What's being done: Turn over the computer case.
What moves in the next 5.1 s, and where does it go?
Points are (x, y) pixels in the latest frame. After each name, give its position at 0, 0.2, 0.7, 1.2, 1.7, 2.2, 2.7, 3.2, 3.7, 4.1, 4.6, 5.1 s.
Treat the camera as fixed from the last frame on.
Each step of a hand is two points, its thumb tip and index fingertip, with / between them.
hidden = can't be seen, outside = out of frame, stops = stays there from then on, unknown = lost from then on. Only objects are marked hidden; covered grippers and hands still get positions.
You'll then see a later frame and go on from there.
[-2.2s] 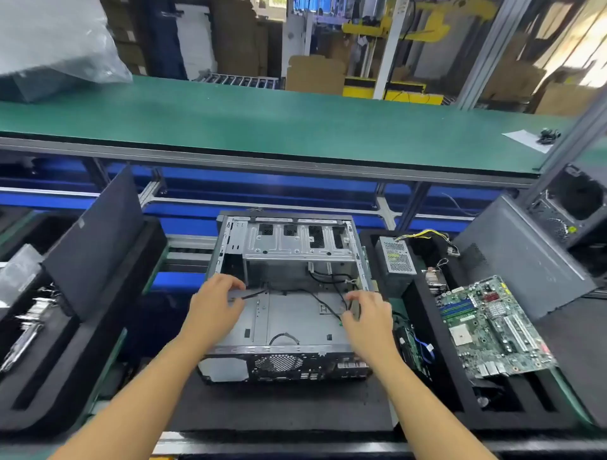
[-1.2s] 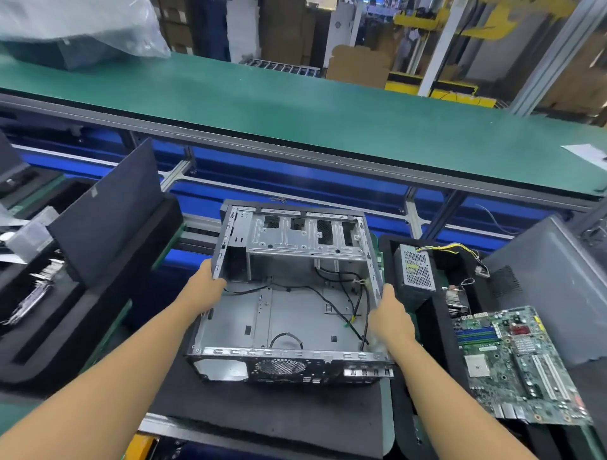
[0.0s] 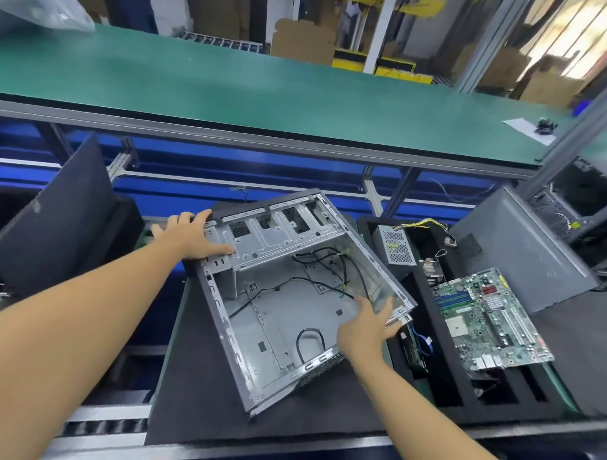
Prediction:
open metal computer case: (296, 294) (295, 294) (291, 298) (294, 290) (281, 279) (284, 281) (284, 283) (280, 296) (285, 306) (286, 309) (293, 304) (300, 234)
left hand: (238, 248)/(210, 211) (229, 255)/(193, 220) (214, 287)/(169, 276) (201, 272)/(200, 265) (211, 259)/(189, 225) (216, 219)/(203, 206) (224, 219)/(200, 204) (186, 232)/(169, 246) (233, 235)/(208, 242) (215, 267)/(196, 267) (215, 272)/(208, 271) (207, 252)/(207, 237)
right hand: (357, 329)/(356, 294) (356, 319)/(345, 289) (370, 268)/(401, 250) (373, 293)/(384, 274) (320, 276)/(330, 251) (289, 318)/(314, 334) (283, 336)/(324, 332) (338, 309)/(342, 289) (341, 320)/(362, 314) (372, 299)/(379, 285) (372, 286)/(369, 279) (378, 257)/(393, 222)

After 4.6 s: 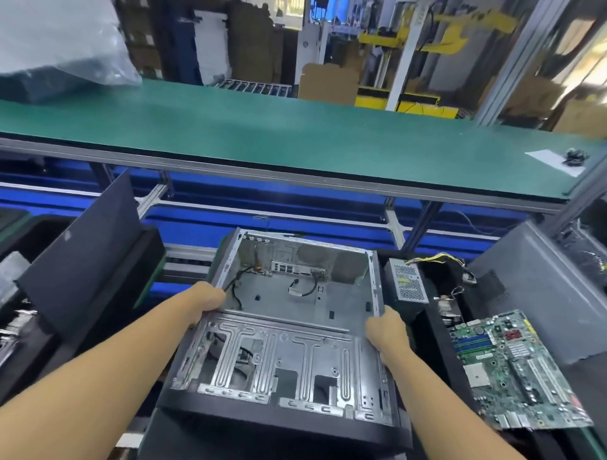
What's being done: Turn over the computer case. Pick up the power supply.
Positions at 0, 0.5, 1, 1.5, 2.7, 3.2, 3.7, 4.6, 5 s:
open metal computer case: (292, 337) (298, 266) (301, 276) (299, 280) (305, 241) (305, 223) (314, 208) (295, 207) (300, 205)
left hand: (218, 300)/(212, 298) (210, 281)/(210, 266) (211, 305)/(204, 290) (216, 314)/(212, 369) (243, 294)/(254, 292) (263, 273)/(266, 262) (269, 254)/(272, 247) (282, 275)/(277, 237) (340, 305)/(348, 308)
right hand: (375, 322)/(372, 315) (378, 292)/(394, 257) (382, 320)/(400, 324) (367, 328)/(366, 379) (328, 297)/(332, 273) (323, 280)/(327, 277) (327, 263)/(331, 259) (333, 301)/(334, 273) (379, 301)/(370, 301)

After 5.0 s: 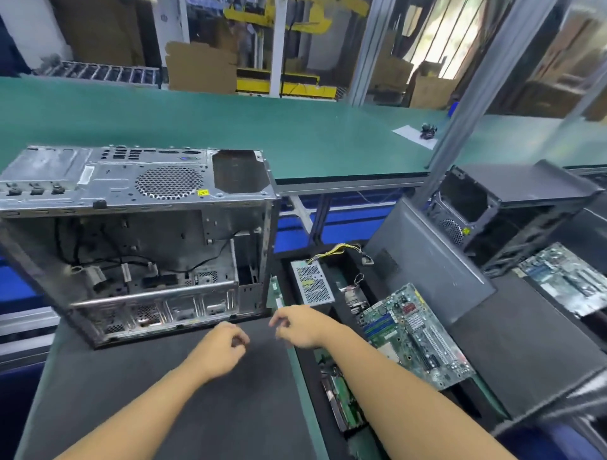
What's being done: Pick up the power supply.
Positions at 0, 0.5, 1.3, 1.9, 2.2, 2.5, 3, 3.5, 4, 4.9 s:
gray power supply with cables: (312, 285) (314, 286) (309, 280) (315, 295) (329, 278) (323, 288) (305, 330) (234, 385) (171, 441) (179, 452)
left hand: (240, 345)/(250, 345) (309, 300)/(293, 287) (294, 271)/(306, 283) (285, 270)/(285, 287) (285, 274)/(289, 295) (294, 268)/(307, 294) (272, 314)/(293, 351) (199, 372)/(224, 390) (144, 415)/(140, 429) (134, 434)/(161, 436)
right hand: (282, 328)/(273, 329) (334, 297)/(329, 291) (293, 291)/(321, 268) (302, 290)/(318, 257) (316, 270)/(336, 235) (328, 265)/(352, 242) (310, 320)/(325, 305) (223, 419)/(252, 344) outside/(189, 438) outside/(201, 404)

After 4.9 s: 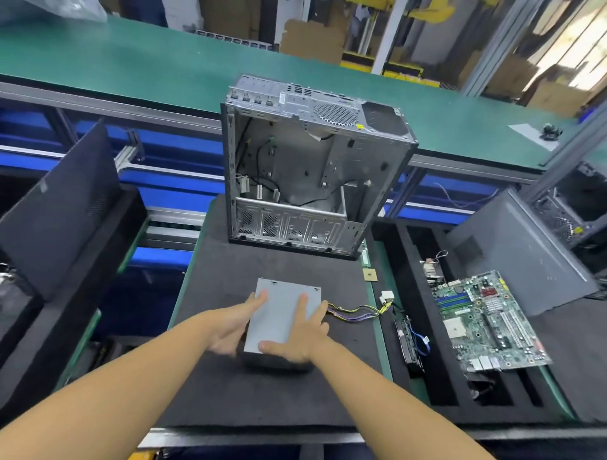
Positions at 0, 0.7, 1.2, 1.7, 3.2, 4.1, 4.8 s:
gray power supply with cables: (283, 322) (274, 320) (299, 317) (290, 312) (271, 317) (293, 320) (300, 315)
left hand: (269, 288)/(274, 306) (260, 285)/(261, 293) (287, 290)/(286, 289) (267, 313)/(267, 321) (229, 293)/(254, 312) (238, 278)/(233, 272) (286, 313)/(285, 281)
right hand: (258, 349)/(305, 295) (259, 333)/(297, 289) (318, 276)/(296, 299) (287, 298)/(303, 288) (286, 313)/(313, 277) (321, 325)/(325, 291) (308, 331)/(318, 308)

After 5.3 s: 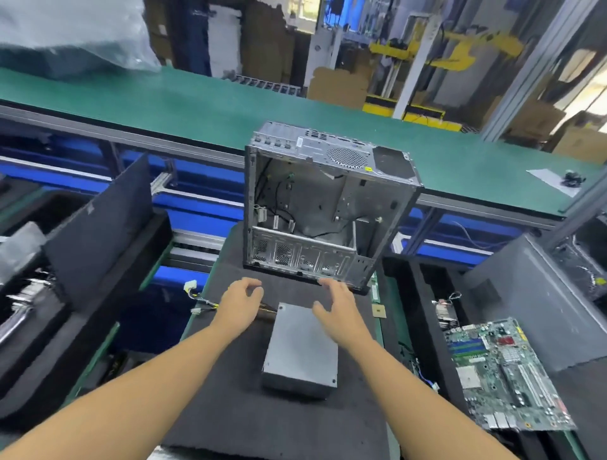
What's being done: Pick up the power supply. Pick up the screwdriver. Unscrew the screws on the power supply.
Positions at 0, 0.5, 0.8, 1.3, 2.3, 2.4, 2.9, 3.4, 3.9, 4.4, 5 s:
green and yellow screwdriver: hidden outside outside outside (5, 409) (25, 388) (278, 290) (333, 287) (302, 284) (305, 271) (293, 273)
left hand: (259, 289)/(261, 285) (156, 340)/(165, 337) outside outside outside (17, 408)/(13, 401) (265, 319)/(263, 309) (296, 346)/(294, 296) (251, 299)/(254, 280) (281, 318)/(280, 298) (280, 319)/(279, 301)
right hand: (316, 302)/(316, 281) (195, 338)/(181, 336) (86, 416)/(71, 425) outside outside outside/(24, 410) (277, 288)/(275, 301) (338, 287)/(330, 292) (309, 292)/(316, 285) (301, 254)/(307, 259) (287, 261)/(296, 262)

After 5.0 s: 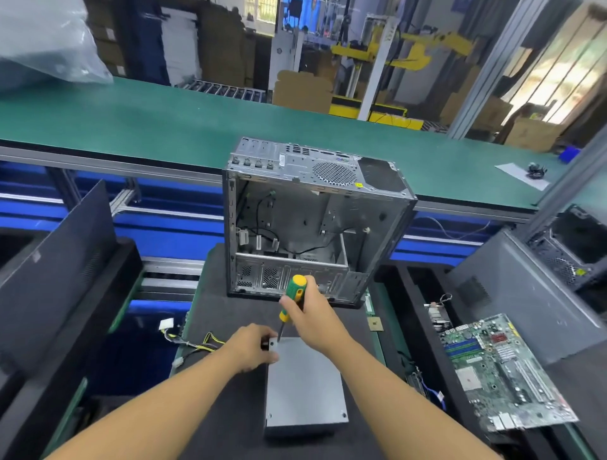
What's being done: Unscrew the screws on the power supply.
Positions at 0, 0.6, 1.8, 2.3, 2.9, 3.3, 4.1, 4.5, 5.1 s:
green and yellow screwdriver: (289, 305) (290, 307) (278, 311) (280, 310) (274, 317) stops
right hand: (282, 295)/(292, 294) (287, 293)/(293, 292) (263, 307)/(286, 296) (269, 303)/(283, 280) (268, 290)/(284, 293) (258, 294)/(278, 293) (267, 295)/(275, 293) (271, 302)/(270, 302) (269, 295)/(281, 291)

